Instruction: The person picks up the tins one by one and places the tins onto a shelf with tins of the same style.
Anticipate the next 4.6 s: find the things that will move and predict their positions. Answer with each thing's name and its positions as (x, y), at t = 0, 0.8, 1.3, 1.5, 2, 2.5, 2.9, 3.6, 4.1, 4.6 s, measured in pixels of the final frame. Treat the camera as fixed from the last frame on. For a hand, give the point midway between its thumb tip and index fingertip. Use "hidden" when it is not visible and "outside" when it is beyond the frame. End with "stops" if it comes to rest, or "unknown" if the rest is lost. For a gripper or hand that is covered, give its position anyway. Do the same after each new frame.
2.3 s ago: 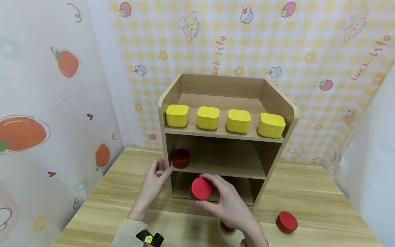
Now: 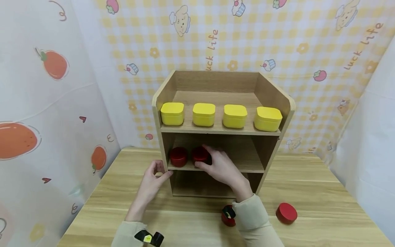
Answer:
round red tin: (229, 217) (229, 217) (229, 217) (229, 217) (229, 217) (229, 217) (230, 218) (234, 208) (237, 199) (236, 184)
right hand: (197, 155) (210, 167) (218, 188) (220, 199) (221, 212) (222, 218) (227, 221) (230, 211) (233, 201) (230, 185)

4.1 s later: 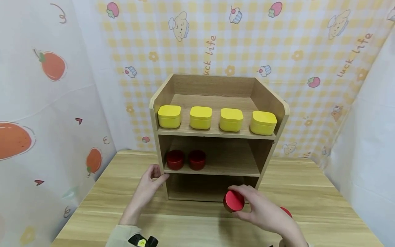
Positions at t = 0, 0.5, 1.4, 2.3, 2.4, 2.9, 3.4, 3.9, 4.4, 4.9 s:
round red tin: (233, 201) (232, 186) (222, 163) stops
right hand: (229, 204) (227, 187) (217, 162) (216, 161) (216, 161) (216, 160) (220, 165) (230, 177) (246, 193) (254, 209)

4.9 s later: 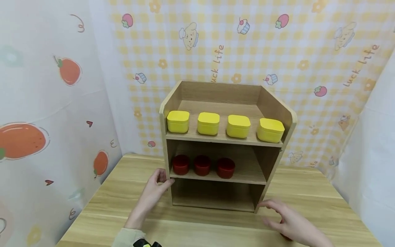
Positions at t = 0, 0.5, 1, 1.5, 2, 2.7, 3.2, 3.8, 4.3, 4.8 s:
round red tin: (287, 232) (287, 232) (287, 232) (288, 225) (285, 221) (281, 216) (278, 208) (268, 190) (264, 180) (259, 172)
right hand: (260, 216) (280, 229) (288, 228) (285, 230) (280, 224) (276, 218) (272, 209) (260, 192) (257, 180) (253, 173)

